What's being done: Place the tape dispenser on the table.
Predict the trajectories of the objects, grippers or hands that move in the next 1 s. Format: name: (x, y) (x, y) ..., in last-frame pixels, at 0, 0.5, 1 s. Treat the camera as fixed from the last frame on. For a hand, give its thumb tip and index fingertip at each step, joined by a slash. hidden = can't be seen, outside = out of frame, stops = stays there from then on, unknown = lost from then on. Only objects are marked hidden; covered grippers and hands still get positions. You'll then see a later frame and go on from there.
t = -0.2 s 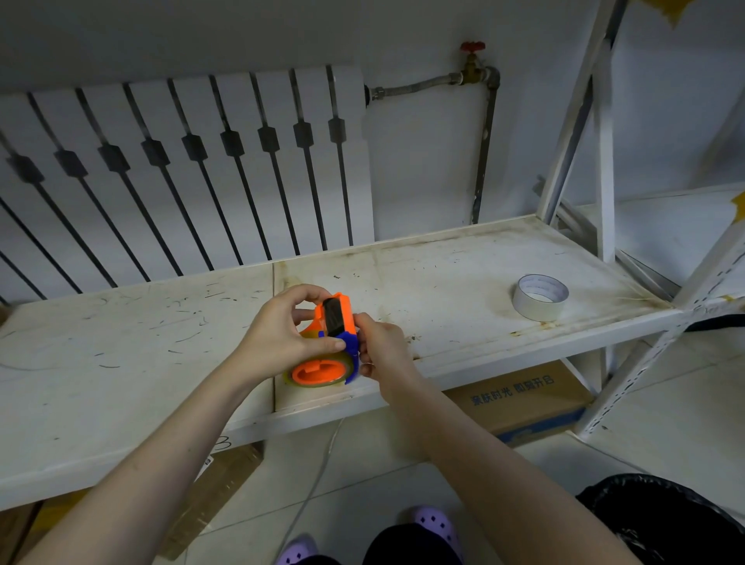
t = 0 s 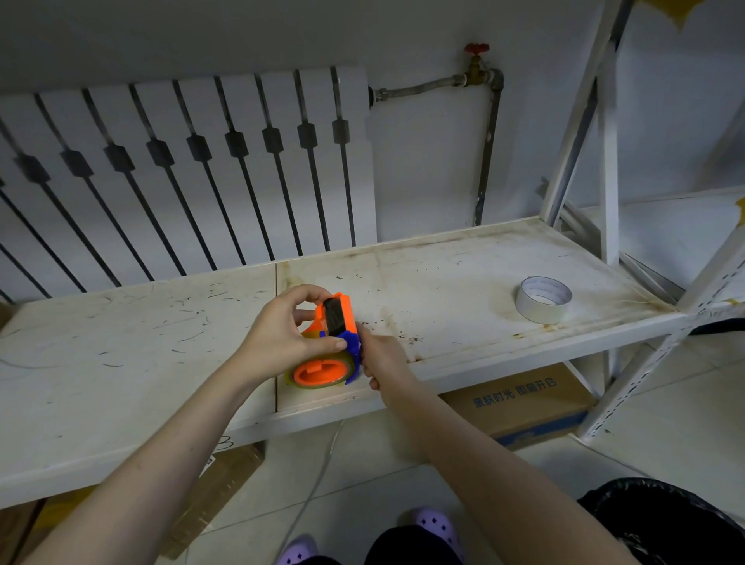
orange and blue tape dispenser: (329, 346) (323, 343) (319, 333)
left hand: (347, 343)/(335, 297) (347, 329)/(326, 295) (313, 281)/(288, 295)
right hand: (357, 321)/(354, 352) (350, 362)/(358, 331) (298, 386)/(345, 309)

